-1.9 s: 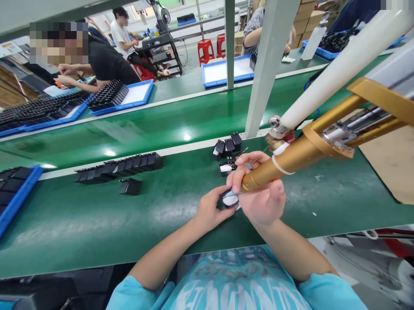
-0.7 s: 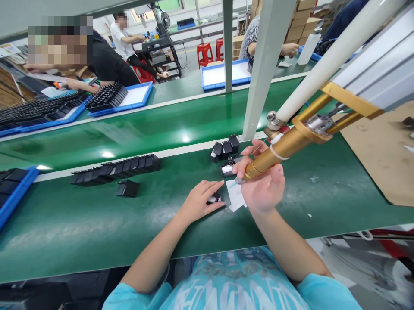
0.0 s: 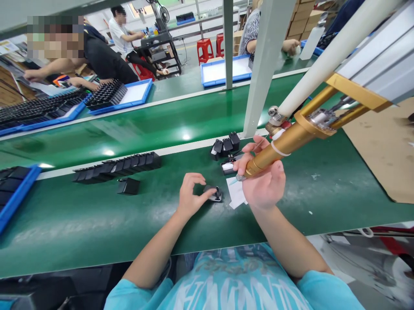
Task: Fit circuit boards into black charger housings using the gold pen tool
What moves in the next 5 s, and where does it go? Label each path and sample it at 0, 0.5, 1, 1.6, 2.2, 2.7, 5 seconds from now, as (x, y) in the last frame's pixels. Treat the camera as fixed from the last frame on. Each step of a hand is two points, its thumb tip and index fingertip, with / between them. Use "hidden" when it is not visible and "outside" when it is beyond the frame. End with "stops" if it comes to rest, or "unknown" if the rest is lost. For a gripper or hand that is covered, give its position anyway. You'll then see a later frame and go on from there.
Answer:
black charger housing: (213, 194) (213, 196) (216, 198) (218, 200) (218, 203) (195, 196) (71, 195)
left hand: (213, 189)/(208, 183) (212, 198)/(217, 174) (217, 194)/(226, 187) (226, 206)/(228, 196) (225, 205)/(229, 192) (196, 176)/(207, 174) (104, 188)/(72, 180)

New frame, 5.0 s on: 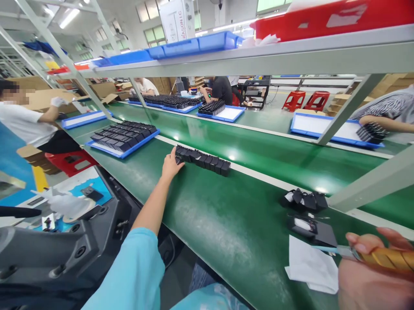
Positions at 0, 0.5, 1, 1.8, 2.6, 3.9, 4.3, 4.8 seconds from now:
black charger housing: (292, 199) (292, 199) (292, 195) (272, 221) (275, 232) (282, 232) (273, 227) (278, 230)
left hand: (186, 164)/(177, 149) (183, 155)/(173, 140) (289, 204)/(297, 182) (274, 220)/(277, 212) (277, 241)/(282, 226) (284, 243)/(286, 222) (275, 236)/(280, 221) (280, 236)/(287, 231)

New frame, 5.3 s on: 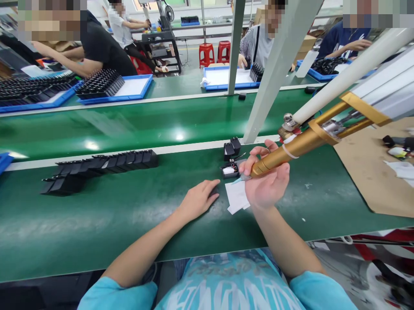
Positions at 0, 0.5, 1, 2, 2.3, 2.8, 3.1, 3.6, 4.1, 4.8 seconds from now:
gold pen dispenser tool: (292, 149) (293, 150) (294, 144) (293, 146) (292, 148) (291, 153) (292, 157) (292, 159) (282, 155) (273, 153)
black charger housing: (208, 195) (191, 186) (151, 166) (149, 175) stops
black charger housing: (228, 150) (228, 150) (228, 150) (203, 184) (204, 184) (214, 191) (215, 194) (216, 194) (218, 192) (213, 190)
left hand: (216, 192)/(217, 181) (189, 171)/(199, 166) (157, 170)/(150, 160) (201, 194)/(210, 173) (206, 188)/(207, 169) (218, 198)/(216, 184) (220, 199)/(217, 187) (221, 199)/(216, 188) (221, 199)/(218, 187) (215, 196)/(213, 185)
right hand: (288, 161)/(267, 144) (289, 160)/(269, 143) (294, 155)/(278, 141) (291, 157)/(274, 143) (290, 157)/(273, 144) (289, 165)/(262, 148) (289, 172)/(260, 153) (290, 173)/(260, 160) (283, 168)/(252, 151) (279, 169)/(250, 144)

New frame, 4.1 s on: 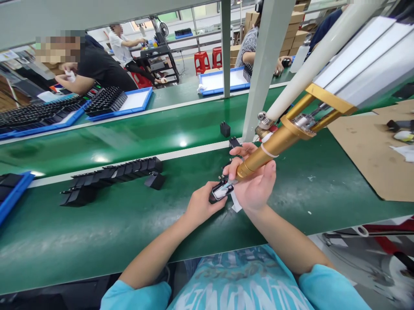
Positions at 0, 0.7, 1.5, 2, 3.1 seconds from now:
gold pen dispenser tool: (272, 148) (262, 147) (284, 145) stops
black charger housing: (220, 191) (213, 190) (208, 186) (208, 188) (174, 182)
left hand: (224, 198)/(221, 186) (218, 196)/(215, 184) (209, 187)/(216, 176) (213, 187)/(216, 182) (181, 181)/(178, 173)
right hand: (273, 160)/(244, 148) (269, 161)/(241, 141) (287, 156)/(263, 143) (284, 157)/(263, 143) (283, 158)/(263, 143)

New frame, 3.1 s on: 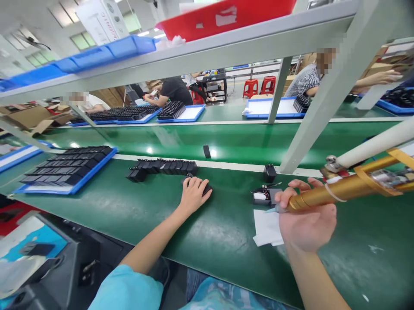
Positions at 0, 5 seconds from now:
gold pen dispenser tool: (336, 191) (364, 167)
left hand: (210, 189)/(209, 181) (330, 212)/(314, 201)

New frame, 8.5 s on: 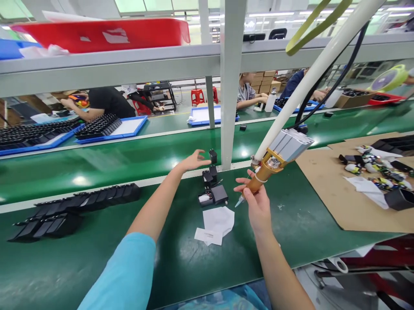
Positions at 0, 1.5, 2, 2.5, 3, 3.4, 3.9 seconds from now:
gold pen dispenser tool: (260, 178) (234, 178) (244, 176) (246, 177) (248, 177) (244, 178) (216, 182)
black charger housing: hidden (168, 211) (172, 215) (175, 216) (174, 221) stops
black charger housing: (213, 156) (202, 179) stops
left hand: (211, 166)/(206, 154) (176, 208)/(180, 201) (179, 216)/(185, 209) (177, 212)/(184, 208) (178, 227)/(183, 216) (179, 232)/(184, 218) (181, 230)/(181, 214)
right hand: (246, 187)/(248, 172) (219, 185)/(218, 172) (232, 182)/(226, 181) (232, 182)/(231, 168) (232, 181)/(231, 168) (230, 182)/(227, 171) (202, 191)/(198, 179)

